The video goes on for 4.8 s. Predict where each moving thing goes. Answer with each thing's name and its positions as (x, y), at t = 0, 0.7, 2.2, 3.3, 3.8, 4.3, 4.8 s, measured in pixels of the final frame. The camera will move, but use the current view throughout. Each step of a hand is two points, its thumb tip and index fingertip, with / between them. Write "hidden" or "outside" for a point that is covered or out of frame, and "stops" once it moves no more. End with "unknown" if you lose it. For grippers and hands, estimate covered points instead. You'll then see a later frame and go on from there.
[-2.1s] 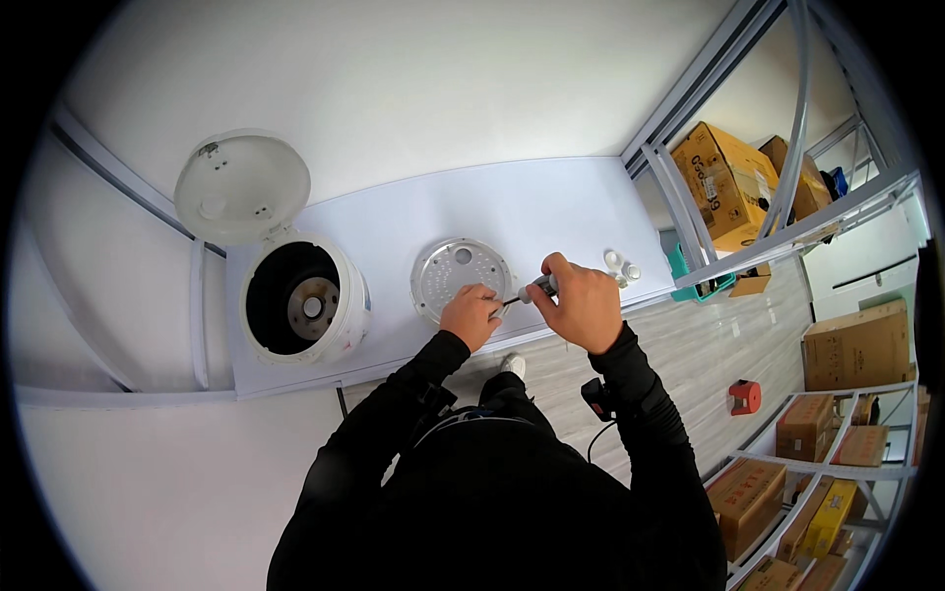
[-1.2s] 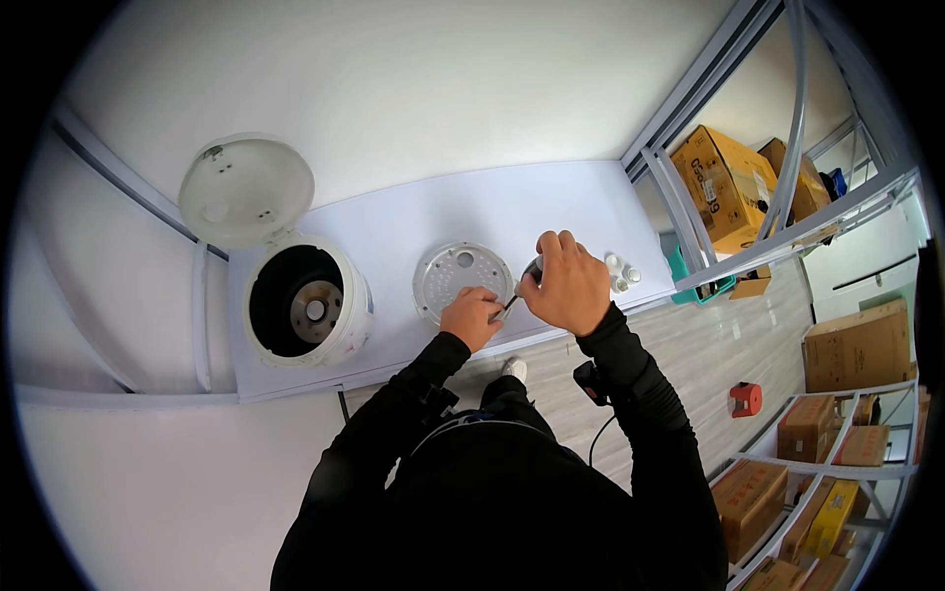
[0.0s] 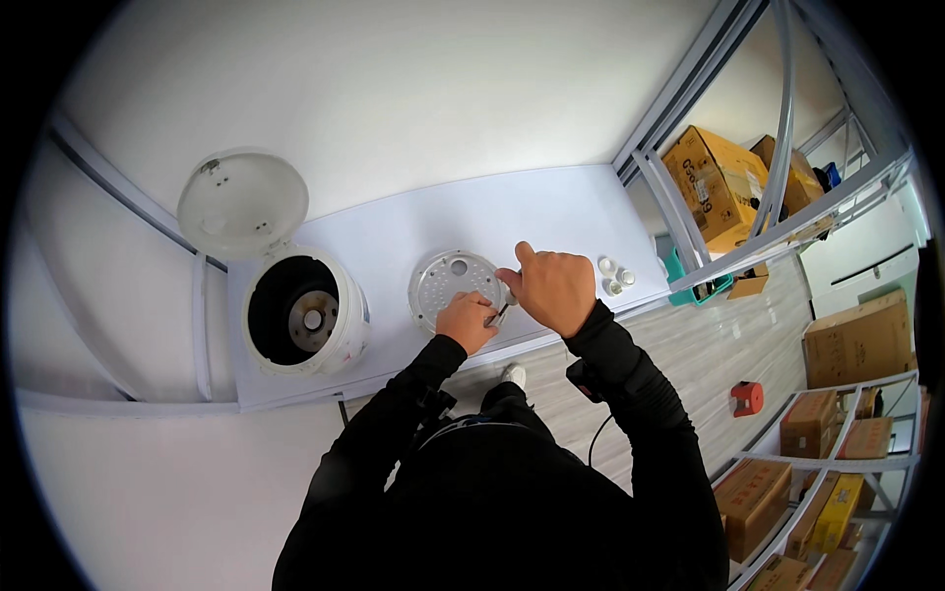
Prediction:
grey-handled screwdriver: (511, 300) (516, 297) (539, 280) (546, 278) (538, 303) (541, 311) (547, 304)
left hand: (493, 330)/(494, 317) (494, 330)/(496, 317) (457, 330)/(466, 326) (472, 284)/(475, 282) (459, 287)/(468, 291) (458, 288)/(469, 287) (498, 320)/(497, 301)
right hand: (521, 284)/(532, 267) (503, 292)/(526, 274) (549, 278)/(562, 267) (568, 273)/(579, 267) (565, 304)/(574, 297) (564, 321)/(575, 303) (556, 305)/(571, 290)

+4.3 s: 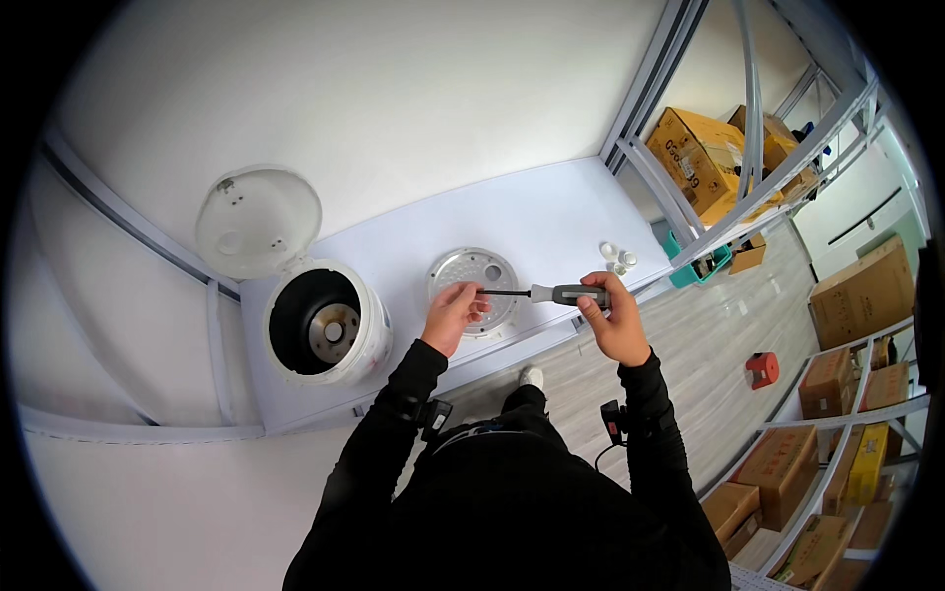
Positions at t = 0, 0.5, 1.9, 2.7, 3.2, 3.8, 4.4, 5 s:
grey-handled screwdriver: (552, 294) (558, 286) (541, 273) (531, 269) (527, 282) (530, 278) (527, 282) (540, 263)
left hand: (470, 286)/(480, 285) (511, 314)/(508, 297) (509, 314)/(509, 306) (511, 313)/(509, 307) (510, 314)/(508, 305) (510, 315)/(509, 306) (510, 314)/(509, 304) (504, 321)/(508, 312)
right hand: (576, 300)/(584, 282) (567, 286)/(578, 270) (530, 281)/(554, 261) (521, 265)/(535, 248) (529, 273)/(540, 256) (524, 271)/(538, 257) (529, 278)/(540, 260) (547, 258)/(559, 245)

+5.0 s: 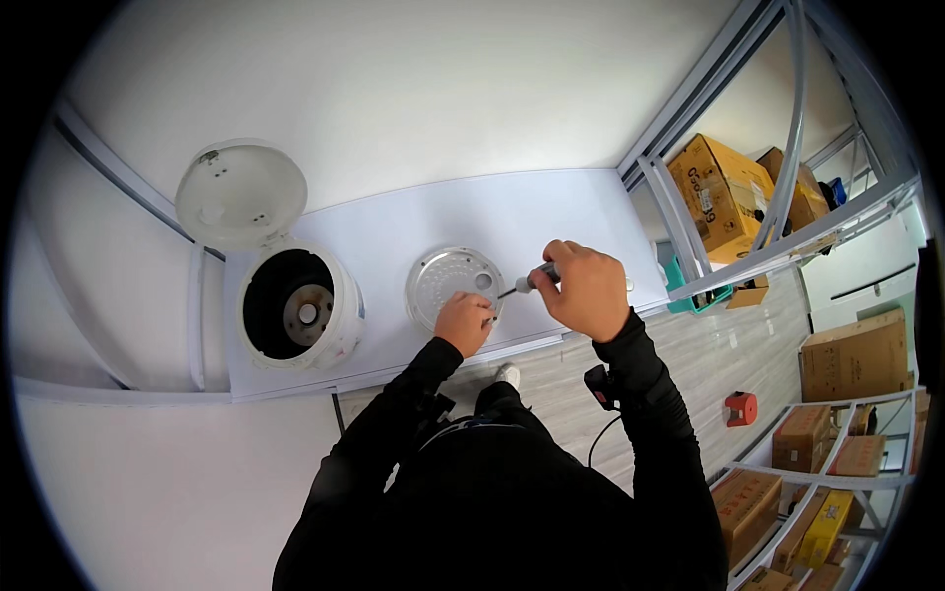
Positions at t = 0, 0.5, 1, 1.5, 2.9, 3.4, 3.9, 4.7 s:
grey-handled screwdriver: (530, 281) (527, 280) (542, 291) (533, 281) (520, 305) (517, 301) (513, 301) (499, 312)
left hand: (487, 325)/(492, 316) (439, 328)/(447, 330) (484, 304)/(482, 299) (459, 276)/(462, 274) (477, 325)/(482, 305) (477, 326)/(485, 313) (477, 327)/(486, 314) (470, 323)/(478, 316)
right hand: (539, 276)/(554, 265) (538, 276)/(552, 265) (553, 291)/(566, 279) (556, 283)/(569, 272) (524, 303)/(540, 290) (519, 296)/(535, 285) (516, 300)/(530, 283) (487, 309)/(498, 281)

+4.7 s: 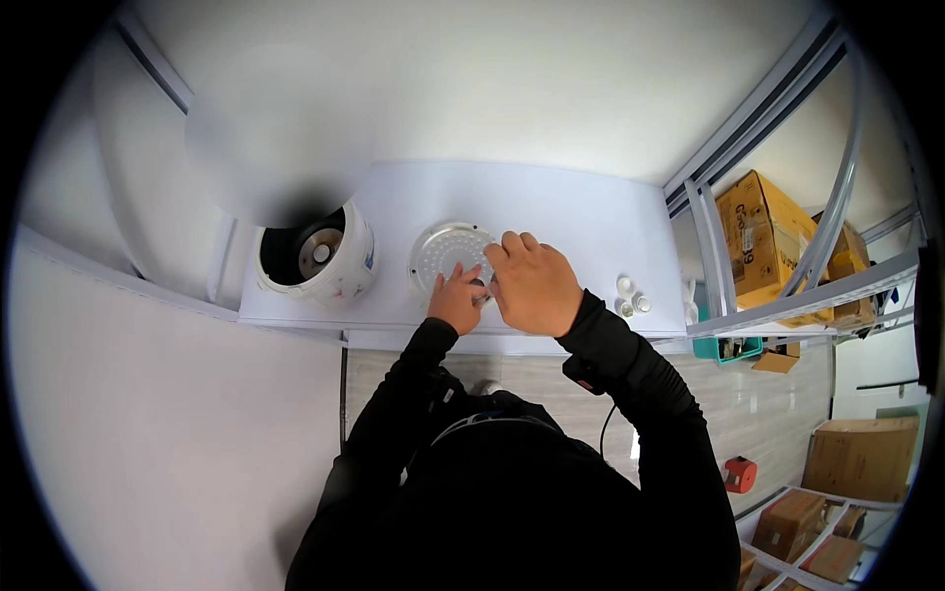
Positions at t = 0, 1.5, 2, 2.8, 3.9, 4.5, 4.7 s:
grey-handled screwdriver: (492, 288) (498, 284) (493, 289) (525, 266) (583, 237) (589, 249) (594, 249)
left hand: (477, 304)/(487, 299) (481, 305)/(491, 298) (480, 302)/(493, 296) (484, 285)/(486, 280) (477, 232)/(488, 231) (486, 232)/(497, 234) (492, 237)/(504, 240)
right hand: (480, 283)/(496, 258) (495, 283)/(507, 254) (481, 284)/(501, 261) (531, 267)/(540, 248) (621, 238)/(631, 230) (618, 262)/(628, 241) (624, 254)/(629, 244)

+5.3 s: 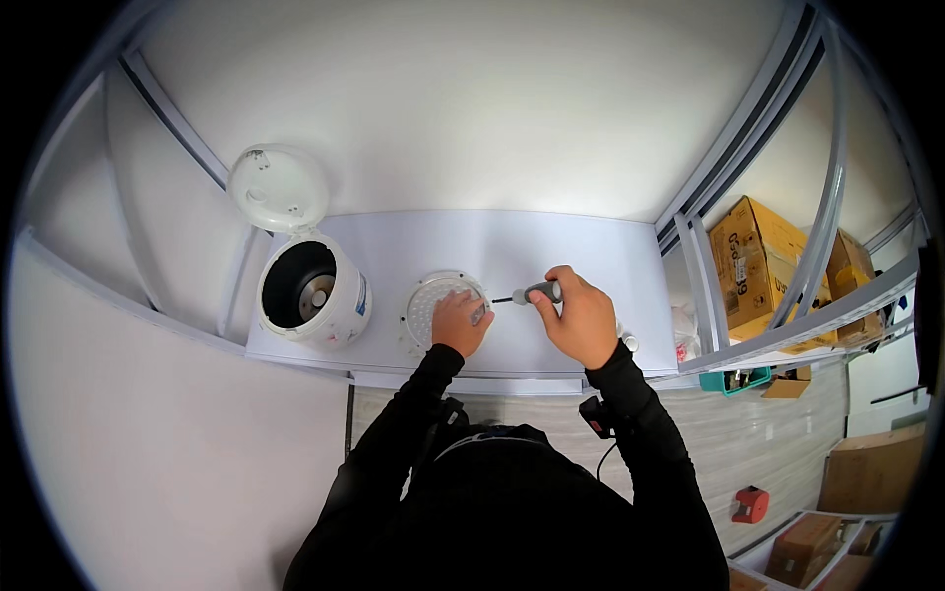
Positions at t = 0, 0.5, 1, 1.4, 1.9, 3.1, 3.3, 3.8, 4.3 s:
grey-handled screwdriver: (529, 294) (514, 296) (512, 295) (503, 290) (493, 302) stops
left hand: (490, 319)/(480, 300) (494, 342)/(487, 318) stops
right hand: (534, 295)/(551, 279) (517, 295)/(532, 282) (513, 295)/(528, 282) (489, 285)/(525, 280) (498, 287)/(508, 267) (485, 294)/(494, 271) (490, 289)/(503, 272) (487, 285)/(503, 277) (495, 298)/(503, 280)

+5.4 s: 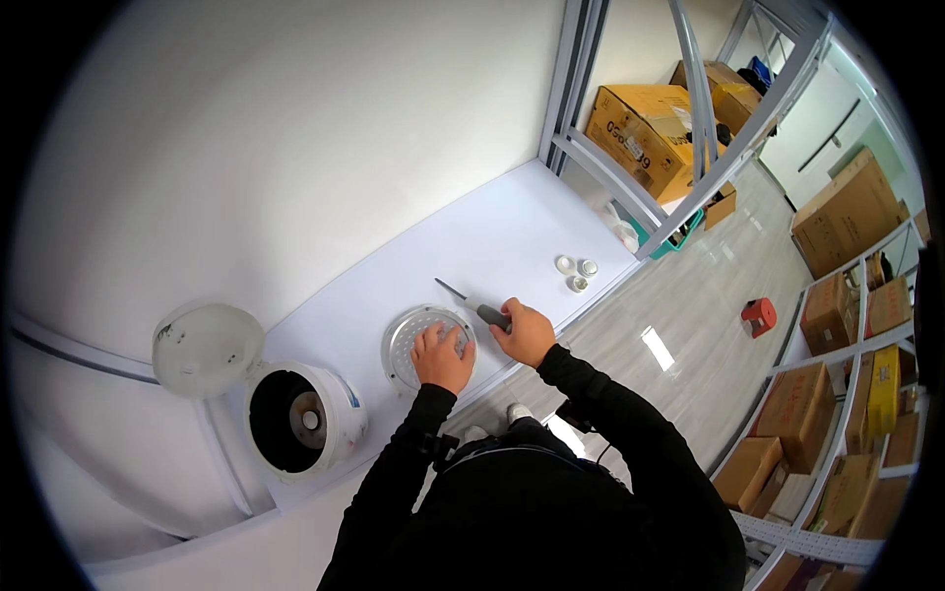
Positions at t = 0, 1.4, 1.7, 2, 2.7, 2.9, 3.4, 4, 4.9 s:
white plastic steam valve body: (576, 282) (574, 286) (576, 270) (609, 274) (607, 450) (602, 489) (596, 518) (592, 525) (606, 509)
white plastic steam valve cap: (586, 267) (601, 259) (618, 230) (649, 246) (649, 450) (638, 497) (634, 541) (631, 554) (645, 541)
left hand: (469, 346)/(458, 330) (574, 300)/(560, 286) (575, 286)/(558, 274) (597, 287)/(585, 266) (594, 433)/(580, 426) (593, 468)/(579, 463) (593, 495)/(572, 489) (589, 503)/(565, 491) (592, 497)/(579, 481)
right hand: (495, 329)/(506, 310) (581, 284)/(578, 264) (591, 253)/(578, 239) (612, 260)/(584, 252) (601, 397)/(570, 406) (591, 446)/(567, 446) (587, 483)/(570, 475) (597, 491)/(572, 484) (600, 479)/(574, 470)

